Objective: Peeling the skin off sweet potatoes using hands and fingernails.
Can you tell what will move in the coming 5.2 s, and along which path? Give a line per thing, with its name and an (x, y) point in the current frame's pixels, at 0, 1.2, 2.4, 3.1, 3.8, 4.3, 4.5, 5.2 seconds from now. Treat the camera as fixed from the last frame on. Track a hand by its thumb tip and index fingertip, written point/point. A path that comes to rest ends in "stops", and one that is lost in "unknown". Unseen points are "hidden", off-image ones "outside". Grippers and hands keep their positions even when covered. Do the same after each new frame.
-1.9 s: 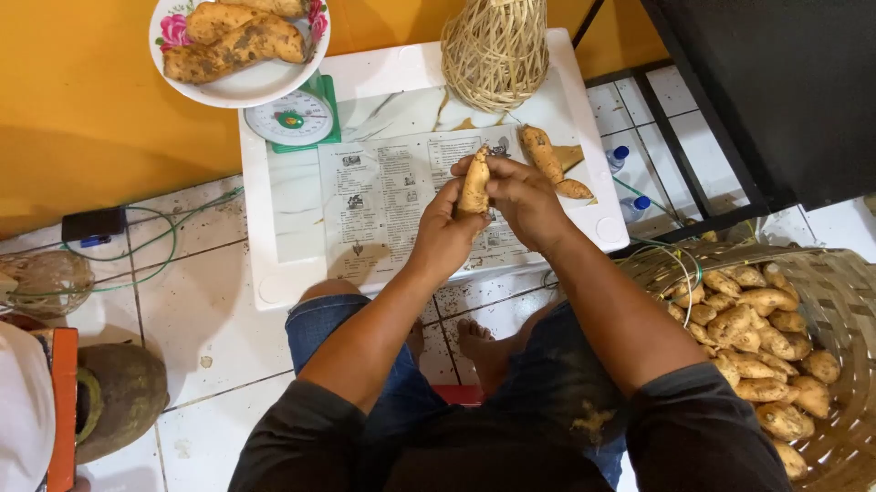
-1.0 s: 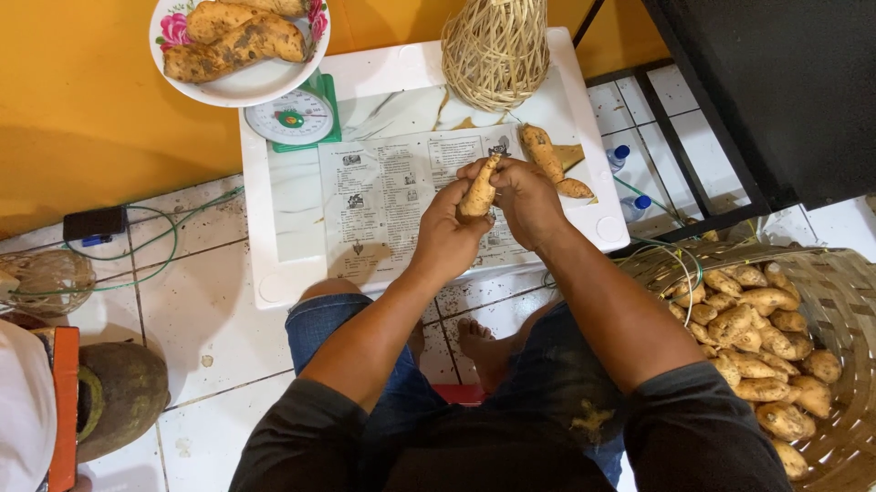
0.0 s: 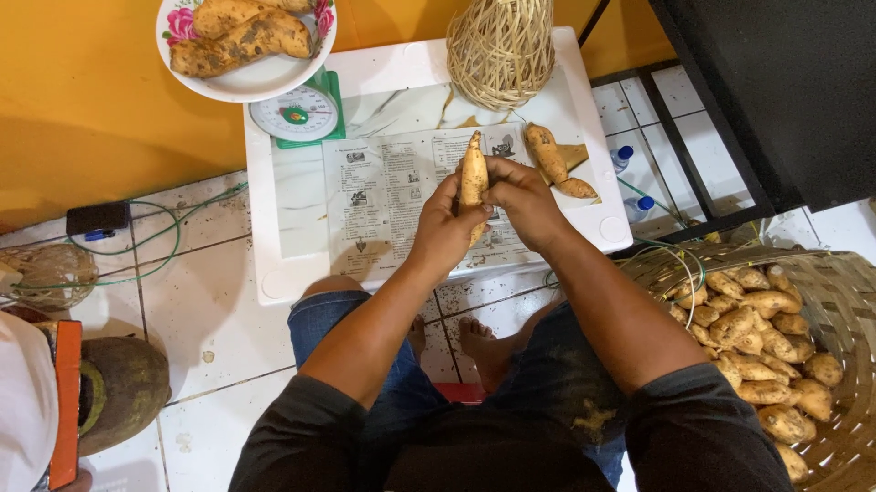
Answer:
left hand: (489, 208)/(480, 175) (496, 213)/(490, 177) (502, 214)/(491, 171) (494, 215)/(463, 151) (496, 215)/(462, 149) (490, 209)/(458, 147) (489, 214)/(462, 149) (486, 215)/(465, 149)
right hand: (487, 196)/(469, 169) (485, 175)/(466, 165) (502, 146)/(485, 166) (486, 199)/(469, 179) (483, 190)/(472, 179) (485, 189)/(464, 167) (488, 199)/(470, 179) (490, 198)/(471, 180)

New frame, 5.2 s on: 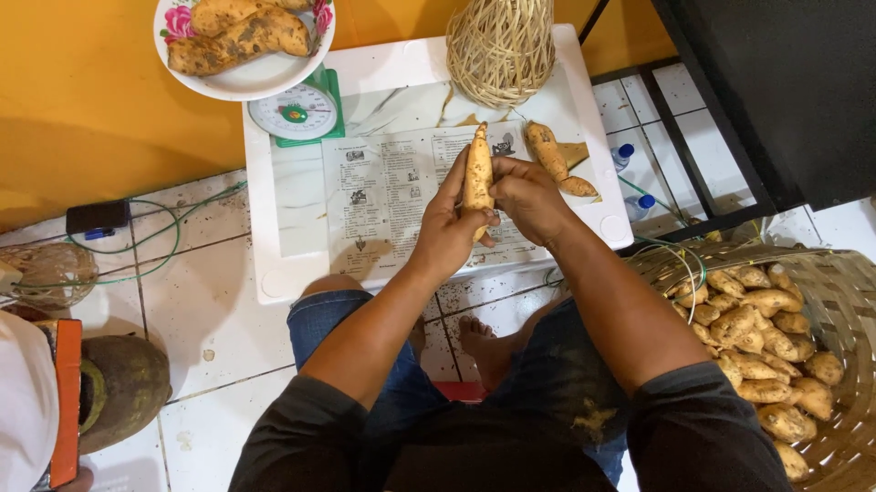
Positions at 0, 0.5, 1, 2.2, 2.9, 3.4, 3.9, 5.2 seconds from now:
right hand: (491, 196)/(472, 177) (501, 189)/(476, 184) (496, 191)/(482, 184) (492, 191)/(485, 181) (494, 192)/(481, 185) (490, 190)/(480, 185) (530, 155)/(523, 151) (493, 186)/(480, 159)

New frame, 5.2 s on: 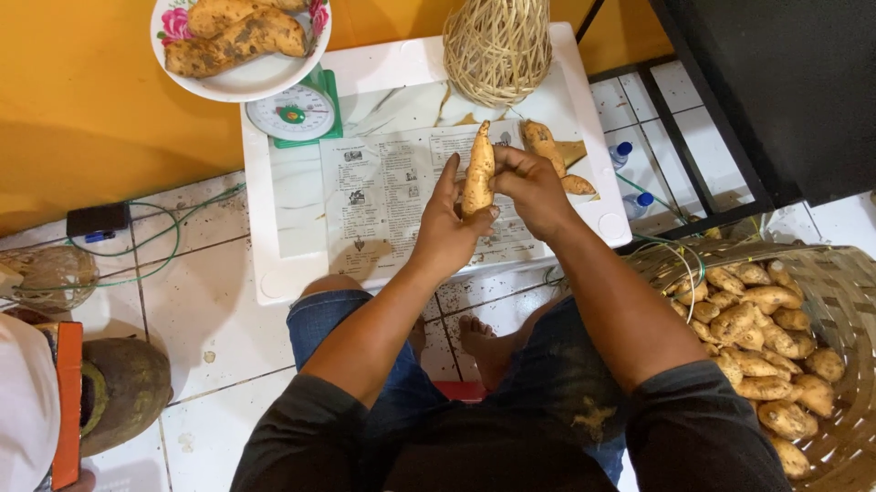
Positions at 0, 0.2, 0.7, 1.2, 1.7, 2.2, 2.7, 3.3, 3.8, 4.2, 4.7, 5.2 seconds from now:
tapered yellow sweet potato: (479, 178) (477, 182) (481, 180) (484, 191) (480, 185) (488, 183) stops
left hand: (493, 214)/(452, 158) (492, 217)/(453, 163) (496, 216)/(456, 159) (498, 221)/(463, 165) (497, 218)/(468, 164) (500, 215)/(474, 157) (501, 218)/(476, 163) (503, 222)/(481, 169) (498, 219)/(466, 162) stops
right hand: (490, 185)/(477, 158) (479, 185)/(475, 163) (495, 182)/(477, 156) (477, 166)/(479, 171) (490, 186)/(480, 169) (505, 178)/(485, 163) (493, 169)/(487, 169) (478, 173)/(484, 174) (503, 181)/(481, 165) (495, 166)/(483, 164) (497, 182)/(486, 173) (513, 171)/(480, 152)

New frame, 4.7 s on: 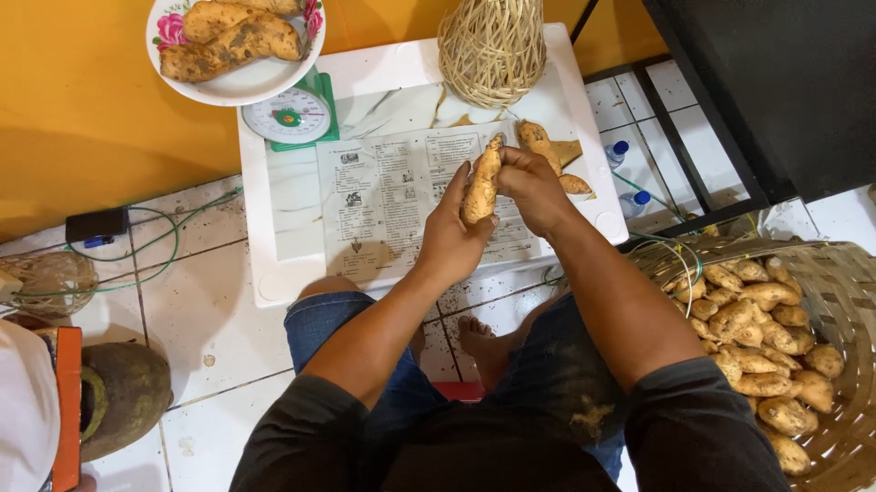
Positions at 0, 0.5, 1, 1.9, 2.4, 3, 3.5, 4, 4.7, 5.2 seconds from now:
tapered yellow sweet potato: (482, 189) (487, 186) (489, 189) (479, 175) (477, 172) (475, 172) (474, 170) (473, 170) (476, 168) (481, 173)
right hand: (493, 181)/(482, 172) (508, 170)/(476, 151) (509, 141)/(481, 148) (487, 168)/(474, 152) (490, 185)/(470, 153) (511, 159)/(505, 162) (482, 182)/(468, 157) (481, 171)/(464, 154) (490, 171)/(476, 150) (493, 173)/(479, 158)

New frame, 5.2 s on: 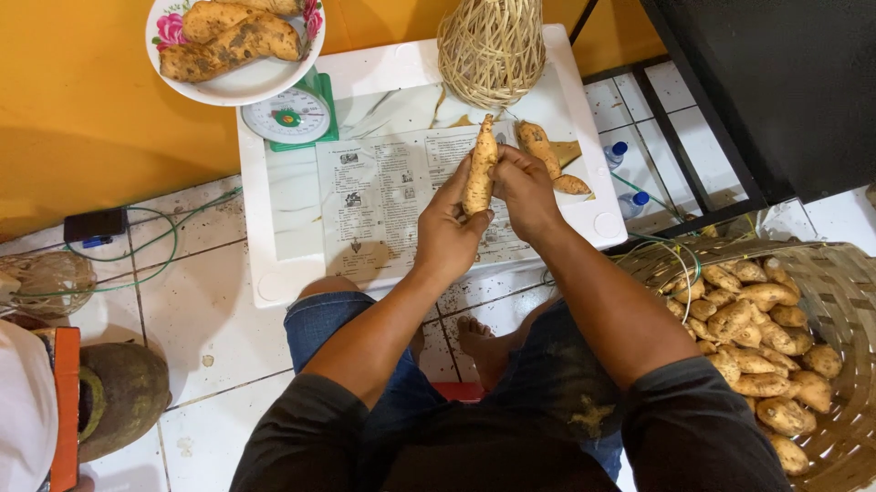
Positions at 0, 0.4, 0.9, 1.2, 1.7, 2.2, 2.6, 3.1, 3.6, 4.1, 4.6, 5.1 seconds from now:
left hand: (487, 210)/(464, 155) (486, 212)/(462, 154) (488, 216)/(469, 155) (487, 212)/(465, 155) (486, 216)/(478, 157) (489, 219)/(477, 162) (488, 221)/(479, 169) (485, 220)/(478, 169) (482, 214)/(464, 166) stops
right hand: (492, 173)/(478, 159) (500, 153)/(481, 153) (490, 158)/(479, 157) (495, 157)/(478, 152) (500, 147)/(487, 150) (500, 171)/(474, 151) (506, 156)/(482, 154) (508, 152)/(481, 158) (535, 147)/(523, 153) (482, 192)/(464, 157) (480, 172)/(466, 159) (483, 152)/(466, 158)

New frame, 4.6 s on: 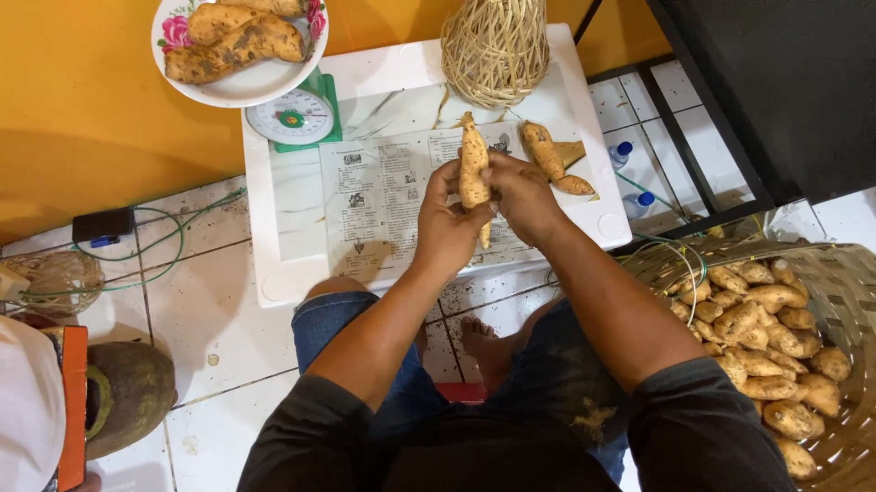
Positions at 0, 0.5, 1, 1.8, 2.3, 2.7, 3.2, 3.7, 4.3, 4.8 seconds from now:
left hand: (493, 205)/(465, 162) (493, 206)/(464, 165) (492, 205)/(463, 166) (491, 204)/(459, 163) (497, 212)/(470, 168) (496, 211)/(468, 168) (499, 214)/(473, 171) stops
right hand: (483, 174)/(469, 161) (486, 154)/(469, 160) (488, 183)/(470, 166) (507, 150)/(495, 145) (493, 178)/(476, 161) (493, 176)/(477, 154) (497, 159)/(481, 152) (492, 155)/(476, 152) (496, 177)/(479, 158) (494, 172)/(480, 154)

